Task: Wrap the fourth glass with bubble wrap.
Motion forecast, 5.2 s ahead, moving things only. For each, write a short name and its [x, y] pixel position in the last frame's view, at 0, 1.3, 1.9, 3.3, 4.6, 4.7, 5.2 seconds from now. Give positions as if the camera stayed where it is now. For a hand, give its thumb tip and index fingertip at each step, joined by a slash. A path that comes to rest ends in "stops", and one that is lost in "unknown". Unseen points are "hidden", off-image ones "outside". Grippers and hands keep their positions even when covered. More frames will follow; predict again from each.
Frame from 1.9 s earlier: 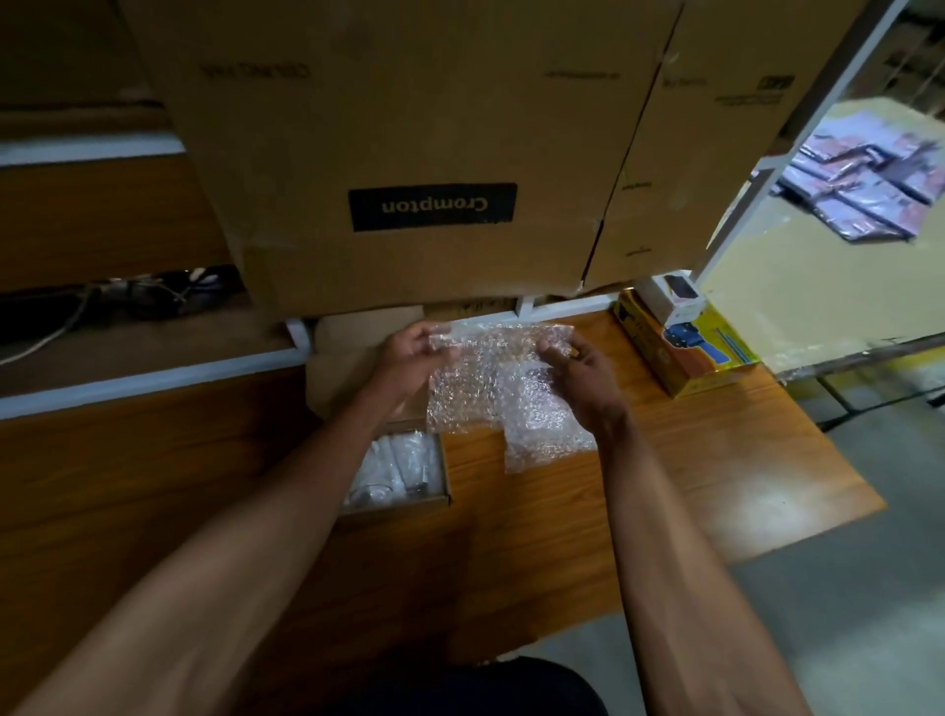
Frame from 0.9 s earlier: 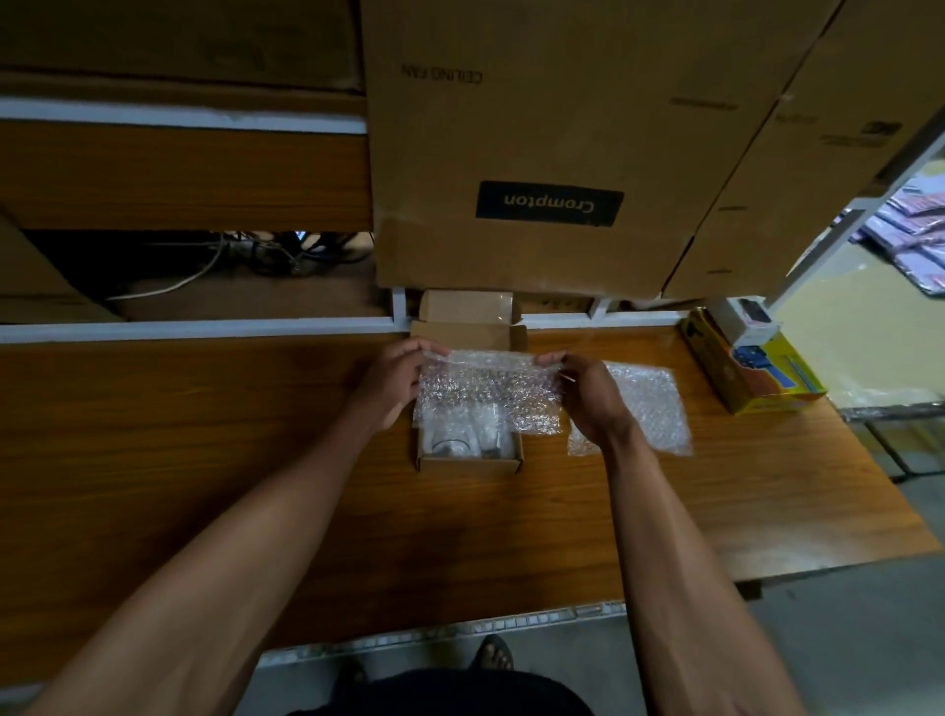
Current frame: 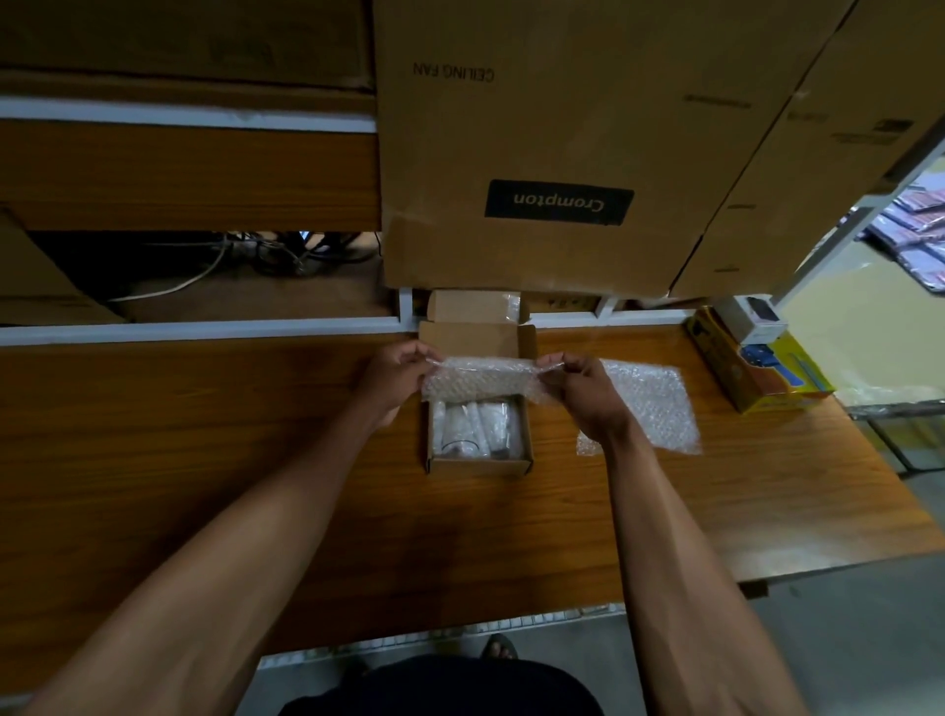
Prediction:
bubble wrap sheet: [486, 379] [485, 403] [477, 446] [480, 453] hidden hidden hidden
left hand: [431, 368]/[440, 364] [442, 400]/[442, 389] [440, 446]/[446, 433] [433, 470]/[446, 458] [429, 472]/[452, 455] [425, 474]/[449, 456] [435, 471]/[442, 454]
right hand: [544, 375]/[534, 372] [534, 395]/[530, 398] [522, 454]/[512, 437] [524, 474]/[512, 458] [528, 474]/[517, 455] [529, 480]/[523, 462] [527, 474]/[530, 457]

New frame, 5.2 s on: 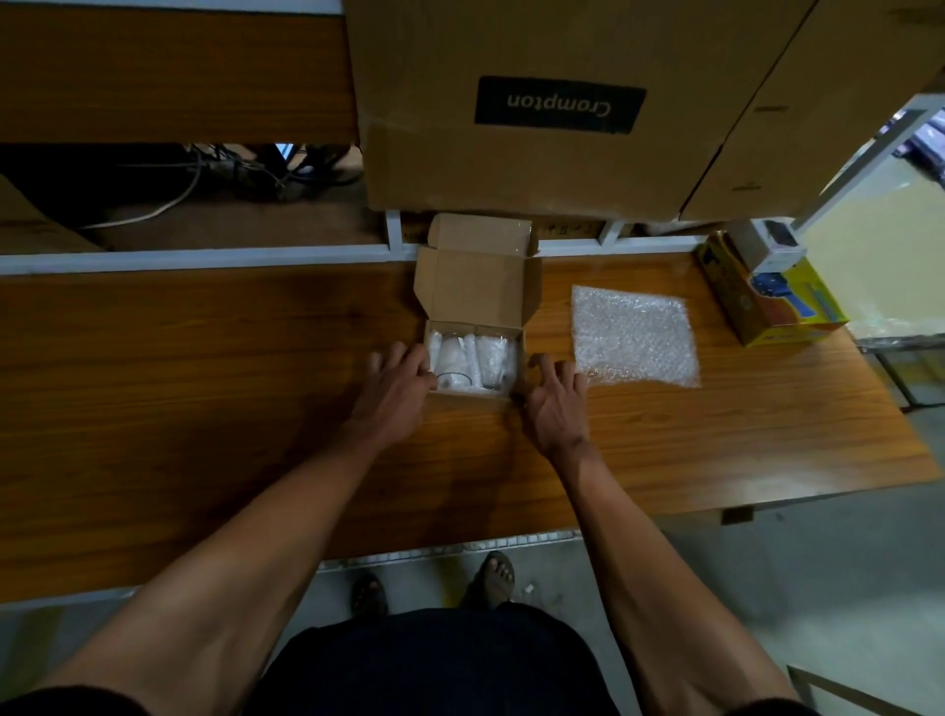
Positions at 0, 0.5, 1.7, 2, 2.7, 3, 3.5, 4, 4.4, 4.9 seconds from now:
left hand: [424, 402]/[432, 385] [468, 410]/[467, 391] [479, 386]/[462, 335] [480, 398]/[462, 333] [477, 395]/[466, 331] [479, 380]/[466, 318] [555, 340]/[565, 324] [600, 335]/[604, 303] [609, 311]/[608, 286] [604, 315]/[609, 298]
right hand: [518, 405]/[522, 389] [503, 412]/[494, 391] [478, 406]/[505, 335] [479, 405]/[506, 333] [478, 397]/[505, 338] [474, 397]/[506, 336] [585, 349]/[588, 335] [636, 347]/[642, 329] [626, 327]/[643, 316] [666, 335]/[701, 323]

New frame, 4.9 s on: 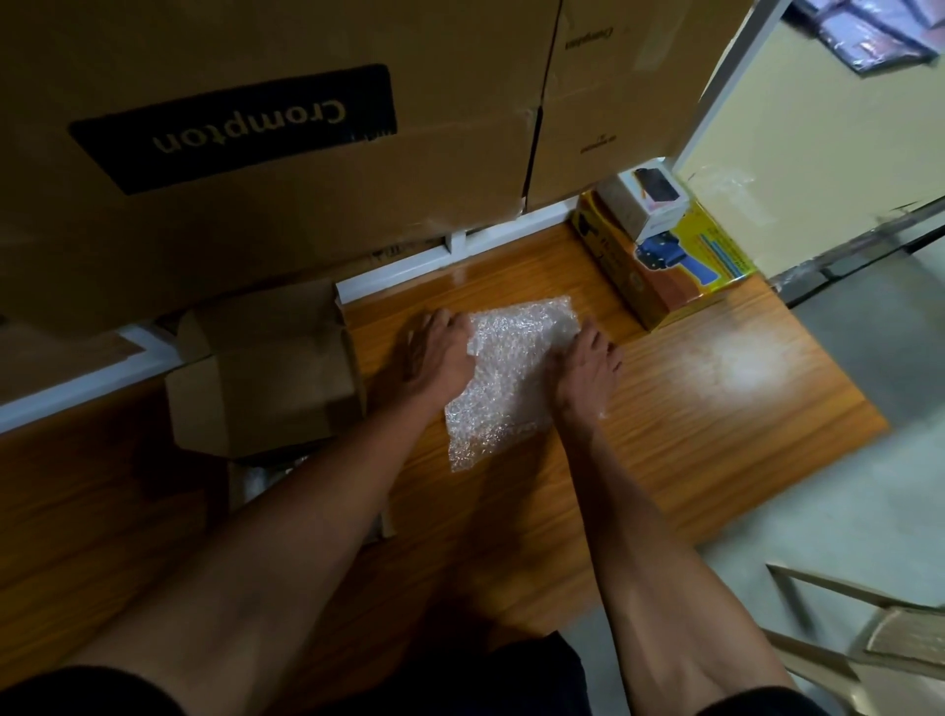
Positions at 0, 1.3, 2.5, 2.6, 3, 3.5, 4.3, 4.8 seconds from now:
bubble wrap sheet: [512, 378] [474, 392] [288, 528] [277, 527] [271, 529] [249, 515] [234, 526] [227, 553]
left hand: [472, 355]/[472, 332] [502, 325]/[495, 328] [196, 475]/[182, 469] [174, 479]/[177, 482] [137, 475]/[173, 476] [164, 491]/[141, 438] [168, 500]/[150, 438] [227, 500]/[229, 449]
right hand: [555, 354]/[592, 326] [529, 329]/[574, 275] [359, 452]/[338, 465] [347, 455]/[328, 473] [355, 426]/[318, 449] [317, 459]/[329, 449] [310, 471]/[313, 450] [265, 477]/[289, 434]

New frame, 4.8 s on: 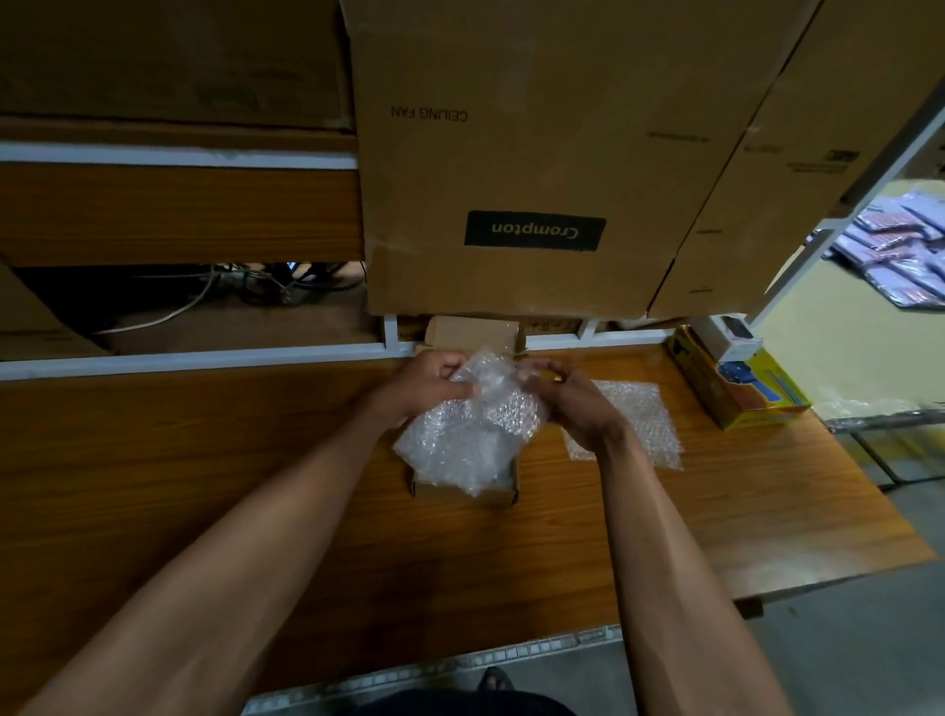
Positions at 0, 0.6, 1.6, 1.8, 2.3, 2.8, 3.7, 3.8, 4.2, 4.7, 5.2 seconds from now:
bubble wrap sheet: [472, 421] [492, 406] [498, 408] [492, 407] [491, 404] [488, 416] [479, 411] [479, 411] [477, 403] [477, 404] [473, 427]
left hand: [479, 394]/[478, 374] [482, 390]/[462, 351] [460, 380]/[472, 378] [457, 369]/[471, 378] [463, 390]/[459, 375] [457, 395]/[462, 386] [451, 406]/[449, 390] [450, 408]/[450, 391] [437, 394]/[447, 391] [451, 400]/[448, 379] [450, 412]/[462, 391]
right hand: [518, 377]/[515, 374] [502, 393]/[504, 382] [537, 359]/[513, 374] [516, 391]/[517, 372] [520, 382]/[515, 386] [526, 398]/[519, 393] [512, 400]/[508, 393] [515, 400]/[511, 397] [517, 398]/[508, 394] [504, 379]/[509, 380] [475, 396]/[471, 412]

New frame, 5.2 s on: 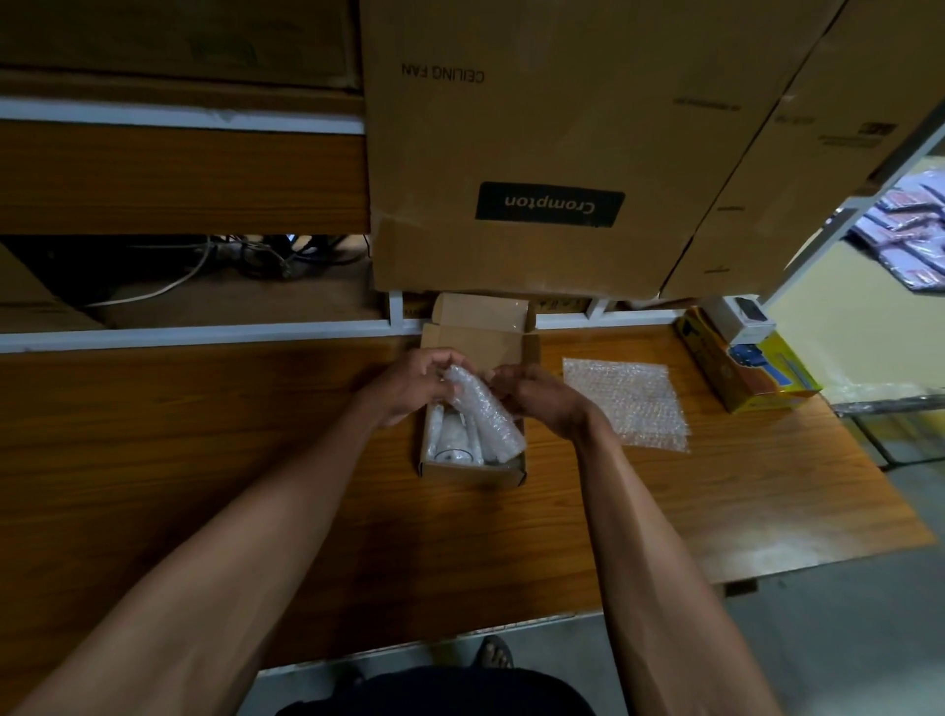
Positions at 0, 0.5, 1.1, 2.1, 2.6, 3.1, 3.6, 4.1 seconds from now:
left hand: [460, 394]/[472, 373] [470, 388]/[464, 366] [494, 420]/[487, 383] [445, 409]/[463, 398] [452, 414]/[463, 399] [452, 414]/[460, 404] stops
right hand: [485, 379]/[481, 395] [481, 399]/[475, 384] [486, 388]/[492, 390] [499, 412]/[503, 388] [504, 412]/[497, 393] stops

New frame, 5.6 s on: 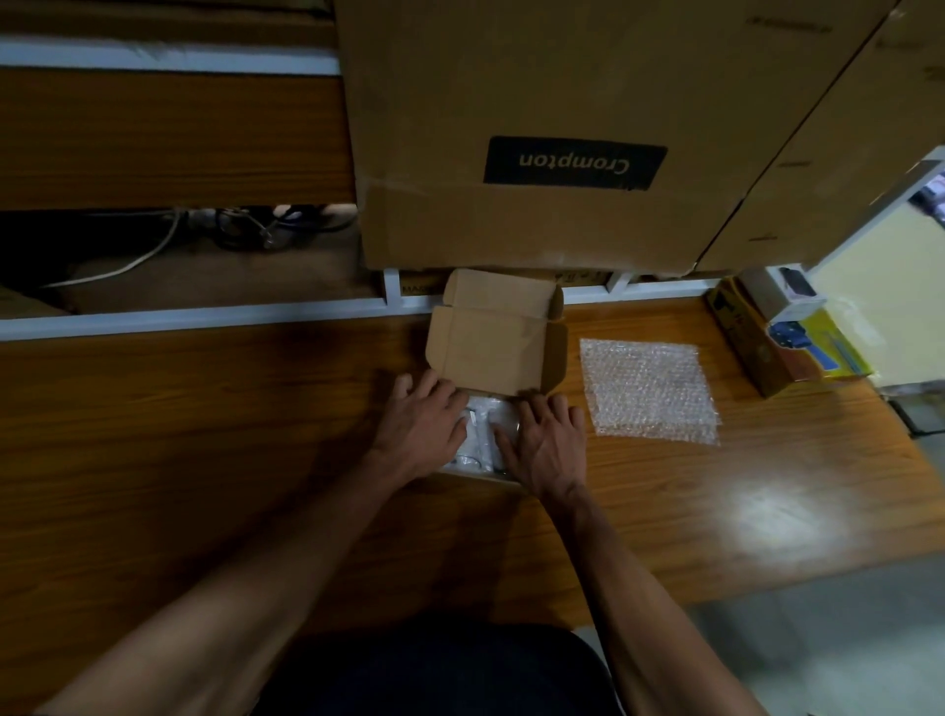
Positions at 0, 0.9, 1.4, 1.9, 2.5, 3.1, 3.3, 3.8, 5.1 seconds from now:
left hand: [466, 417]/[455, 397] [484, 425]/[476, 398] [480, 425]/[469, 405] [461, 428]/[446, 403] [476, 431]/[463, 401] [485, 437]/[473, 401] [460, 436]/[452, 406] [473, 449]/[444, 417] [486, 481]/[449, 436]
right hand: [499, 424]/[523, 415] [506, 421]/[521, 410] [501, 423]/[511, 406] [502, 434]/[513, 406] [508, 433]/[535, 419] [513, 437]/[535, 408] [518, 443]/[534, 410] [519, 450]/[534, 415] [501, 477]/[525, 432]

